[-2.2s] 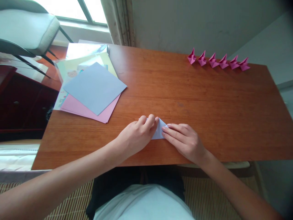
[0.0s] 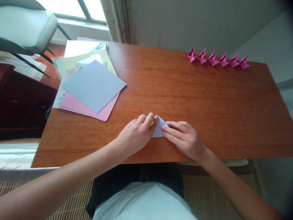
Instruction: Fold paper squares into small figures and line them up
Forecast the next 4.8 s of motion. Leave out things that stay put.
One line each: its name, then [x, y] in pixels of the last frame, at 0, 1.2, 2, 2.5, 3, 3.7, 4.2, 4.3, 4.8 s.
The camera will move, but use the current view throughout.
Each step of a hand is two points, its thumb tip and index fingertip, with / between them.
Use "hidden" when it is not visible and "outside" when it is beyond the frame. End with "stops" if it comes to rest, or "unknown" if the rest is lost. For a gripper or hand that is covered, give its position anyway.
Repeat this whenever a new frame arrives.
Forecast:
left hand: [149, 127]/[156, 117] [149, 127]/[156, 118] [149, 127]/[157, 118] [148, 127]/[157, 118] [151, 132]/[156, 126] [153, 140]/[158, 131] stops
right hand: [169, 135]/[162, 135] [169, 136]/[162, 134] [169, 136]/[162, 136] [168, 137]/[161, 136] [169, 140]/[160, 136] [173, 133]/[165, 130] [160, 116]/[165, 118] stops

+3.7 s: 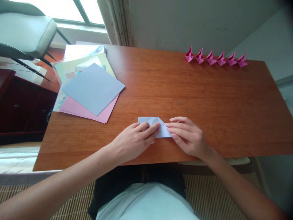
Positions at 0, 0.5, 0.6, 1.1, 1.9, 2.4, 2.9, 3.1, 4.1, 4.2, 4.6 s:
right hand: [173, 133]/[165, 131] [160, 117]/[164, 118] [159, 117]/[164, 118] [159, 117]/[164, 117] [163, 128]/[162, 123] [164, 129]/[161, 123] [162, 121]/[163, 122] [160, 117]/[163, 118] [171, 129]/[176, 129] [172, 130]/[177, 130] [179, 134]/[184, 134]

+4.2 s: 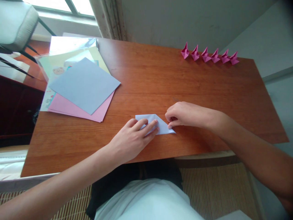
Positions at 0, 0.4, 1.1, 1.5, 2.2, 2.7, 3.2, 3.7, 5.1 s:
folded lavender paper: [155, 125] [155, 124] [150, 125] [151, 123] [148, 123] [152, 126] [160, 124] [160, 123] [158, 126]
left hand: [148, 137]/[157, 130] [148, 137]/[156, 130] [143, 121]/[146, 113] [151, 130]/[153, 127] [150, 129]/[153, 125] [150, 128]/[151, 127] [145, 123]/[151, 116] [147, 126]/[154, 115] [149, 126]/[154, 119]
right hand: [170, 127]/[175, 126] [176, 131]/[181, 130] [162, 127]/[158, 122] [157, 127]/[162, 118] [156, 134]/[154, 123] [162, 136]/[166, 118] [170, 118]/[170, 118] [171, 118]/[170, 118] [167, 132]/[161, 129]

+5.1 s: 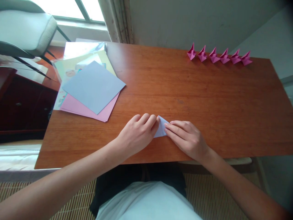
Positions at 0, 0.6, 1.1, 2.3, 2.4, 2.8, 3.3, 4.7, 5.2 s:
left hand: [152, 128]/[157, 120] [157, 140]/[160, 129] [157, 142]/[160, 128] [157, 142]/[163, 130] [157, 142]/[163, 129] [157, 142]/[162, 129] [158, 141]/[163, 129] [163, 147]/[163, 129] [163, 149]/[164, 130]
right hand: [171, 134]/[164, 131] [170, 135]/[164, 130] [170, 135]/[163, 131] [170, 135]/[163, 132] [169, 135]/[163, 132] [170, 135]/[162, 131] [170, 135]/[163, 131] [161, 116]/[164, 117] [161, 116]/[164, 117]

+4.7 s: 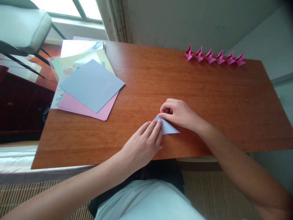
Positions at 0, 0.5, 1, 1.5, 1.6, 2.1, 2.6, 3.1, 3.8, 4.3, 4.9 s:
folded lavender paper: [163, 126] [164, 126] [164, 126] [164, 126] [164, 126] [164, 126] [164, 125] [164, 126] [162, 127] [163, 126] [166, 118]
left hand: [162, 144]/[162, 127] [162, 147]/[163, 128] [162, 147]/[163, 128] [162, 146]/[163, 129] [162, 146]/[163, 130] [162, 146]/[163, 130] [162, 145]/[164, 129] [162, 145]/[164, 129] [157, 136]/[164, 126] [159, 133]/[165, 116] [164, 130]/[166, 109]
right hand: [160, 114]/[163, 116] [160, 114]/[163, 116] [161, 113]/[163, 115] [160, 113]/[163, 115] [160, 114]/[163, 115] [159, 113]/[163, 115] [169, 122]/[174, 120] [183, 131]/[189, 132] [173, 130]/[177, 134] [178, 124]/[175, 126] [188, 109]/[182, 101]

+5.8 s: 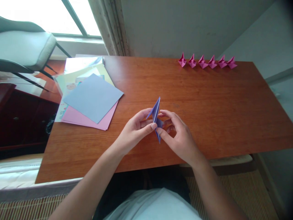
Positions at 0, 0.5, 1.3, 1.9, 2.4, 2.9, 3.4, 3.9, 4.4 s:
folded lavender paper: [157, 119] [160, 120] [157, 124] [159, 125] [162, 121] [165, 122] [159, 122] [157, 125] [157, 126]
left hand: [158, 125]/[158, 111] [157, 123]/[158, 111] [148, 121]/[158, 113] [152, 124]/[158, 113] [152, 132]/[160, 111] [154, 135]/[163, 114] [150, 126]/[158, 111] [151, 120]/[155, 113] [147, 120]/[155, 115]
right hand: [158, 128]/[158, 114] [166, 126]/[163, 110] [164, 121]/[155, 112] [163, 119]/[158, 111] [159, 112]/[170, 97] [165, 109]/[172, 99] [158, 115]/[159, 107] [161, 119]/[157, 114] [163, 122]/[156, 114]

